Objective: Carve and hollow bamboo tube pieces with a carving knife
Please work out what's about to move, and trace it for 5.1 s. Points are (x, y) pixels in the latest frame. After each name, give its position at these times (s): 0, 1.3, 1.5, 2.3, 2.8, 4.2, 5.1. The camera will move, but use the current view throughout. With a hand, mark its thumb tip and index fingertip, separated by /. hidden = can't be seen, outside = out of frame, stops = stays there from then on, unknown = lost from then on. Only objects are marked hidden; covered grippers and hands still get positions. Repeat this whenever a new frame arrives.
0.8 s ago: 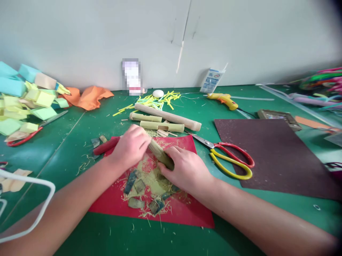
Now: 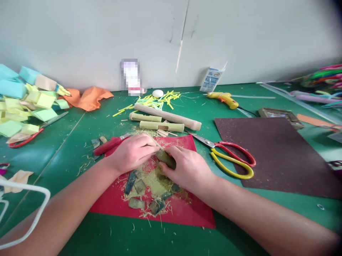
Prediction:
short green bamboo tube: (162, 155) (159, 151) (158, 149) (158, 150) (158, 150) (161, 153) (159, 152)
left hand: (153, 150)/(158, 149) (150, 142)/(152, 142) (147, 139)/(149, 139) (151, 144)/(152, 147) (150, 141)/(151, 146) (151, 143)/(150, 149) (150, 142)/(150, 145)

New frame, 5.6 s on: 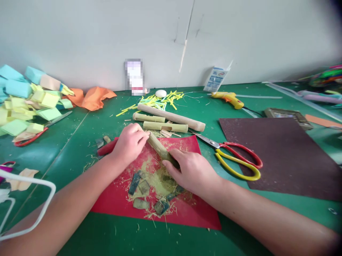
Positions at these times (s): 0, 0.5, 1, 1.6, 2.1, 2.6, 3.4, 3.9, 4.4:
left hand: (154, 141)/(154, 145) (156, 144)/(157, 147) (156, 145)/(156, 149) (156, 145)/(156, 149) (154, 141)/(154, 144) (150, 136)/(151, 139) (154, 138)/(153, 142) (153, 138)/(153, 141) (155, 140)/(154, 144)

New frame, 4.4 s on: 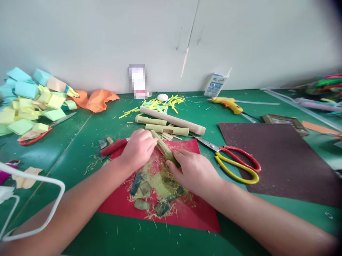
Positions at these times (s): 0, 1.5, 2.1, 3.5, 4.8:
left hand: (157, 142)/(156, 146) (153, 140)/(155, 140) (154, 140)/(156, 142) (159, 145)/(159, 149) (149, 136)/(152, 134)

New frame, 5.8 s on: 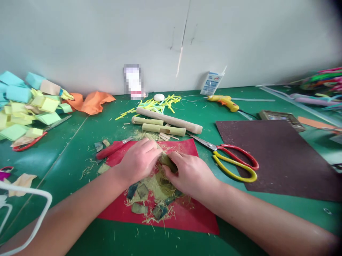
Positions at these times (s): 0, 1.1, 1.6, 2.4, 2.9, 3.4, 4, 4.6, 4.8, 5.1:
left hand: (158, 150)/(159, 155) (160, 155)/(158, 161) (157, 151)/(156, 157) (158, 153)/(155, 160) (156, 151)/(156, 155) (150, 144)/(153, 142) stops

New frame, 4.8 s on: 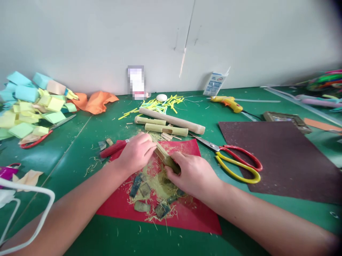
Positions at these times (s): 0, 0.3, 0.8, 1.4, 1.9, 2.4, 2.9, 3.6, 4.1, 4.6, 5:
small sandpaper piece: hidden hidden hidden hidden hidden hidden (146, 135) (146, 135) (147, 140) (151, 142) (149, 136)
left hand: (154, 142)/(154, 145) (153, 141)/(154, 144) (153, 141)/(154, 144) (153, 141)/(153, 145) (154, 142)/(154, 146) (152, 140)/(153, 142) (148, 135)/(149, 138) (148, 137)/(147, 136) (149, 142)/(149, 142) (147, 142)/(150, 143) (146, 139)/(152, 137)

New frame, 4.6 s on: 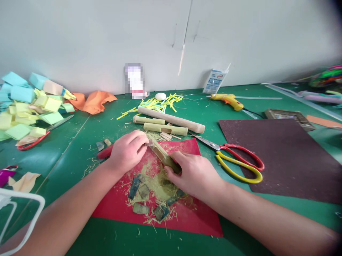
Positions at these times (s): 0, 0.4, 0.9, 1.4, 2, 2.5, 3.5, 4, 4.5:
left hand: (145, 143)/(148, 143) (145, 139)/(150, 138) (148, 144)/(151, 140) (145, 141)/(151, 140) (146, 140)/(152, 139) (151, 145)/(154, 146) (153, 146)/(154, 150) (157, 150)/(158, 155) (158, 153)/(160, 157)

